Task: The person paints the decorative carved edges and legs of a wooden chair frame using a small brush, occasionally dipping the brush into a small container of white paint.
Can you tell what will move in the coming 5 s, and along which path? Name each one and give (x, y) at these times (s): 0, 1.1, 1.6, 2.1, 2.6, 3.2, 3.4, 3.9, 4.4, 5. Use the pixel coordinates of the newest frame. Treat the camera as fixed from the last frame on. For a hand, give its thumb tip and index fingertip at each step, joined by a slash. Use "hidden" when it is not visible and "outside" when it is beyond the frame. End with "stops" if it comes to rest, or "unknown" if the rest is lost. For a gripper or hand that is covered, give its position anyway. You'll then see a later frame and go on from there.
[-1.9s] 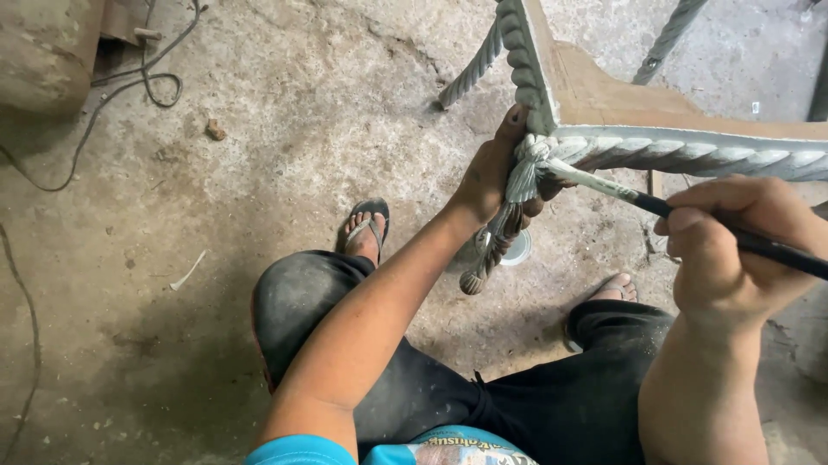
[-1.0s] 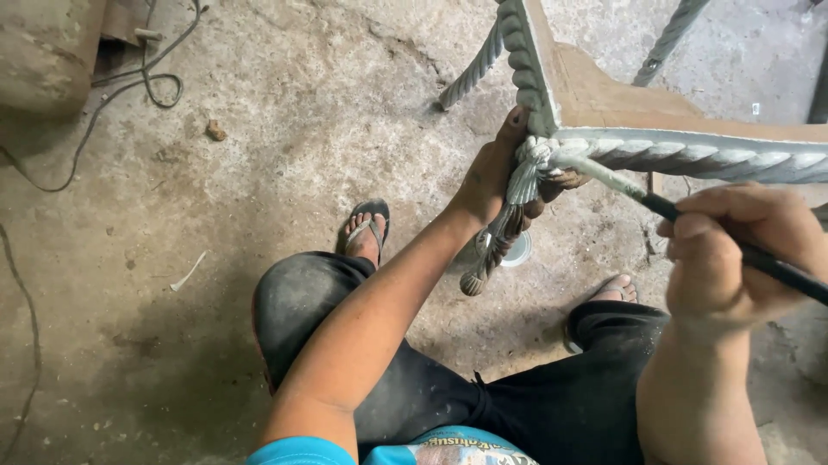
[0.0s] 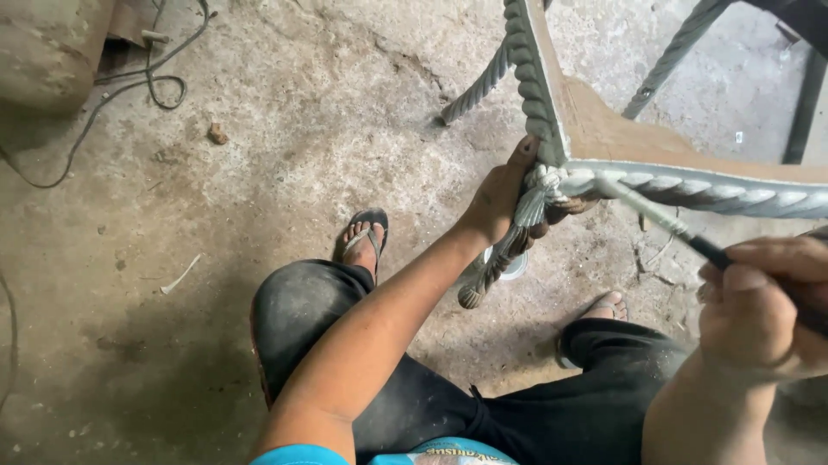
black-handled paintbrush: (714, 254) (819, 203) (708, 176) (728, 223) (638, 274) (625, 278) (650, 275) (735, 210) (702, 118) (702, 100)
carved wooden chair frame: (629, 138) (638, 144) (639, 136) (643, 131) (651, 123) (650, 126) (652, 129) (652, 131) (636, 122) (644, 121)
left hand: (529, 138)/(558, 202) (535, 137)/(551, 200) (539, 131)/(560, 194) (542, 127)/(562, 197) (548, 123)/(567, 192) (547, 125)/(567, 188) (547, 123)/(569, 193) (545, 125)/(565, 194) (546, 125)/(569, 188) (547, 124)/(574, 183)
right hand: (745, 258)/(736, 251) outside/(812, 220) (743, 179)/(722, 181) (787, 248)/(774, 229) (652, 302)/(660, 291) (624, 303)/(633, 282) (656, 296)/(656, 277) (792, 214)/(771, 210) (751, 62)/(713, 102) (718, 34)/(691, 83)

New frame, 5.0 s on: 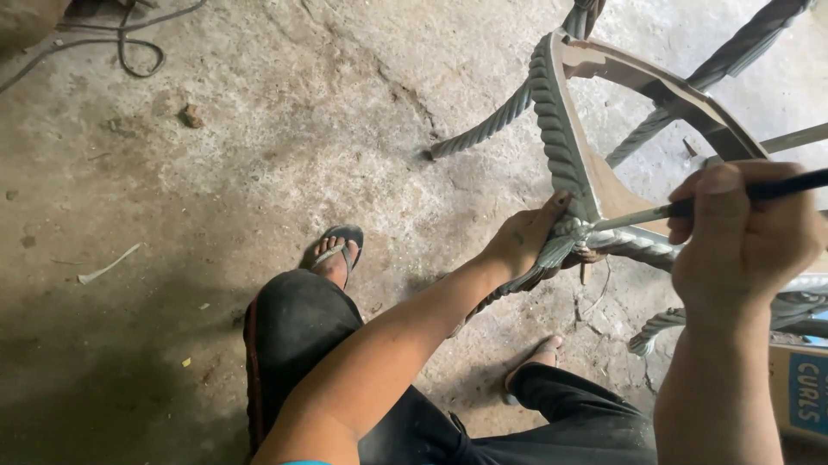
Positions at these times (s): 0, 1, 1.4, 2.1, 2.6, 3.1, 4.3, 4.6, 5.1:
black-handled paintbrush: (705, 204) (725, 191) (725, 198) (757, 220) (741, 287) (564, 375) (490, 383) (466, 374) (444, 363)
carved wooden chair frame: (639, 207) (640, 206) (639, 205) (651, 210) (650, 213) (650, 217) (649, 230) stops
left hand: (562, 192)/(572, 245) (563, 190)/(567, 252) (564, 190)/(567, 252) (563, 191)/(559, 250) (562, 191)/(573, 249) (564, 195)/(570, 255) (563, 205)/(566, 254) (562, 204)/(559, 261) (563, 205)/(561, 261)
right hand: (726, 161)/(695, 190) (718, 164)/(694, 177) (724, 168)/(706, 182) (758, 195)/(723, 212) (759, 292)/(737, 283) (547, 374)/(549, 352) (507, 328)/(511, 317) (510, 322)/(500, 311) (493, 320)/(488, 305)

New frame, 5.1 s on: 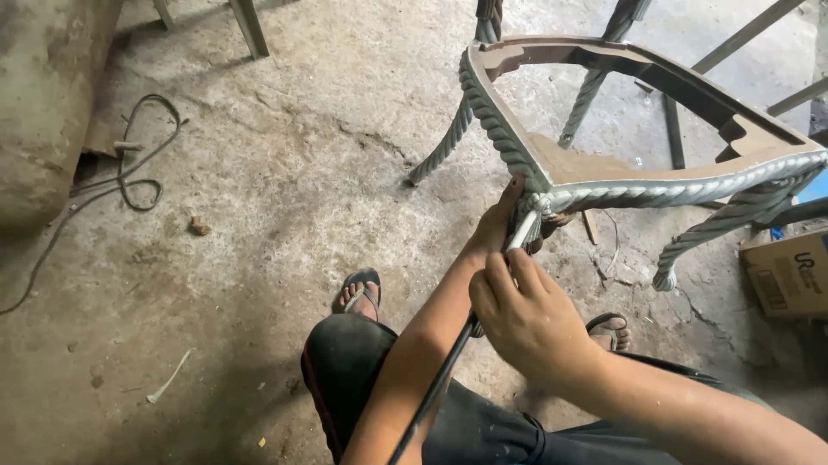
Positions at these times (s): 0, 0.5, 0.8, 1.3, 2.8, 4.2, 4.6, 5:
black-handled paintbrush: (466, 333) (462, 332) (461, 333) (458, 332) (558, 349) (633, 310) (543, 309) (522, 285)
carved wooden chair frame: (598, 165) (600, 166) (602, 169) (601, 169) (598, 165) (600, 153) (576, 152) (564, 160)
left hand: (520, 174)/(540, 221) (514, 174)/(541, 224) (519, 175)/(546, 224) (518, 175)/(541, 227) (525, 176)/(534, 200) (524, 159)/(551, 207) (510, 157)/(532, 197) (512, 189)/(518, 201)
right hand: (492, 283)/(484, 274) (478, 297)/(476, 283) (478, 306)/(476, 288) (482, 292)/(480, 285) (537, 299)/(529, 290) (588, 286)/(581, 286) (521, 293)/(520, 290) (502, 282)/(502, 282)

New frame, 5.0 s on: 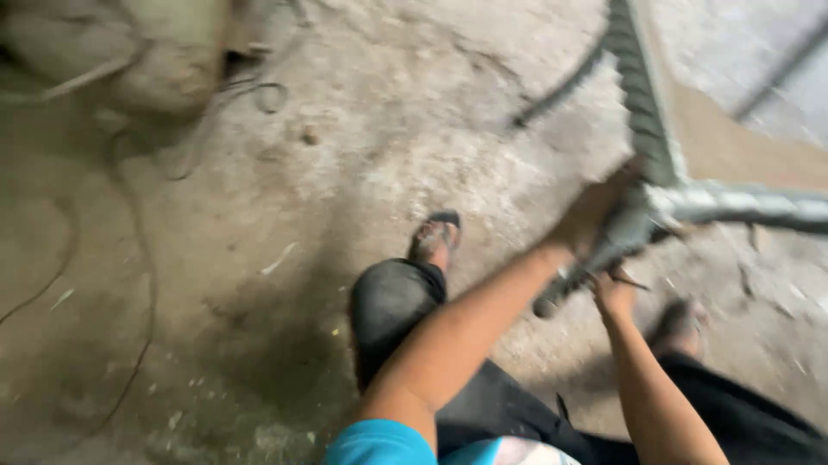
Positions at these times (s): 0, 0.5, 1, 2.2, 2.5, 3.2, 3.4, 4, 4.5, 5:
black-handled paintbrush: (624, 280) hidden hidden (824, 318) (815, 312) (800, 304) (803, 304) (792, 307) (800, 312) (701, 325)
carved wooden chair frame: (737, 149) hidden hidden (685, 127) (698, 128) (713, 127) (717, 128) (717, 125) (722, 124) (727, 112)

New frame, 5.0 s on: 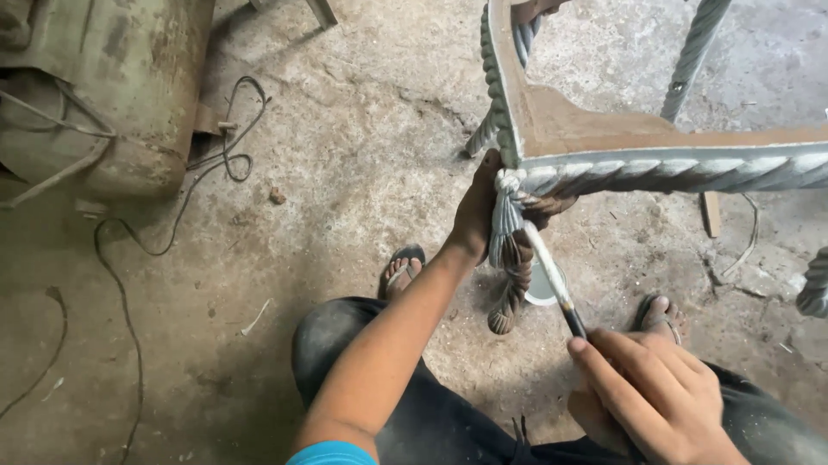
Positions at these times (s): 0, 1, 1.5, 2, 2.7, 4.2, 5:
black-handled paintbrush: (585, 346) (568, 347) (569, 353) (595, 367) (608, 370) (630, 369) (631, 363)
carved wooden chair frame: (604, 129) (611, 113) (607, 114) stops
left hand: (490, 150)/(533, 144) (493, 144)/(529, 136) (490, 146)/(522, 137) (487, 144)/(550, 179) (486, 146)/(548, 181) (494, 143)/(537, 145) (496, 144)/(536, 146)
right hand: (585, 379)/(578, 346) (568, 343)/(551, 324) (571, 335)/(551, 315) (590, 343)/(576, 323) (597, 339)/(584, 321) (607, 337)/(594, 318) (615, 330)/(597, 318)

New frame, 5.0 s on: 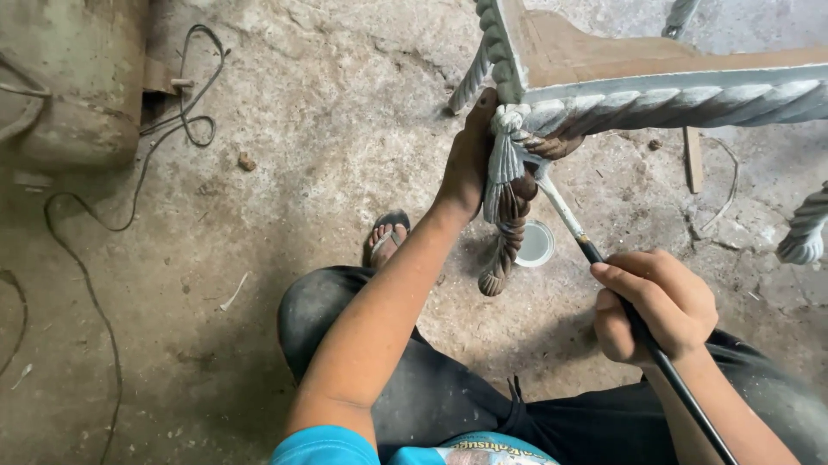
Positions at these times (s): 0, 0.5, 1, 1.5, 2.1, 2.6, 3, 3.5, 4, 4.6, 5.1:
black-handled paintbrush: (634, 320) (618, 323) (606, 325) (614, 333) (592, 319) (590, 319) (608, 328) (614, 330) (622, 334) (625, 317) (631, 311)
left hand: (488, 93)/(530, 96) (483, 91)/(532, 147) (488, 94)/(539, 125) (487, 92)/(526, 97) (486, 94)/(528, 120) (486, 96)/(523, 111) (484, 91)/(530, 110) (483, 95)/(528, 115) (478, 97)/(514, 90) (491, 94)/(530, 115) (490, 95)/(529, 119)
right hand: (618, 289)/(597, 277) (598, 288)/(581, 270) (589, 285)/(572, 276) (594, 290)/(579, 279) (577, 289)/(563, 274) (577, 289)/(562, 272) (594, 305)/(585, 284) (603, 304)/(589, 284) (600, 296)/(584, 277) (611, 307)/(594, 281) (613, 302)/(594, 271)

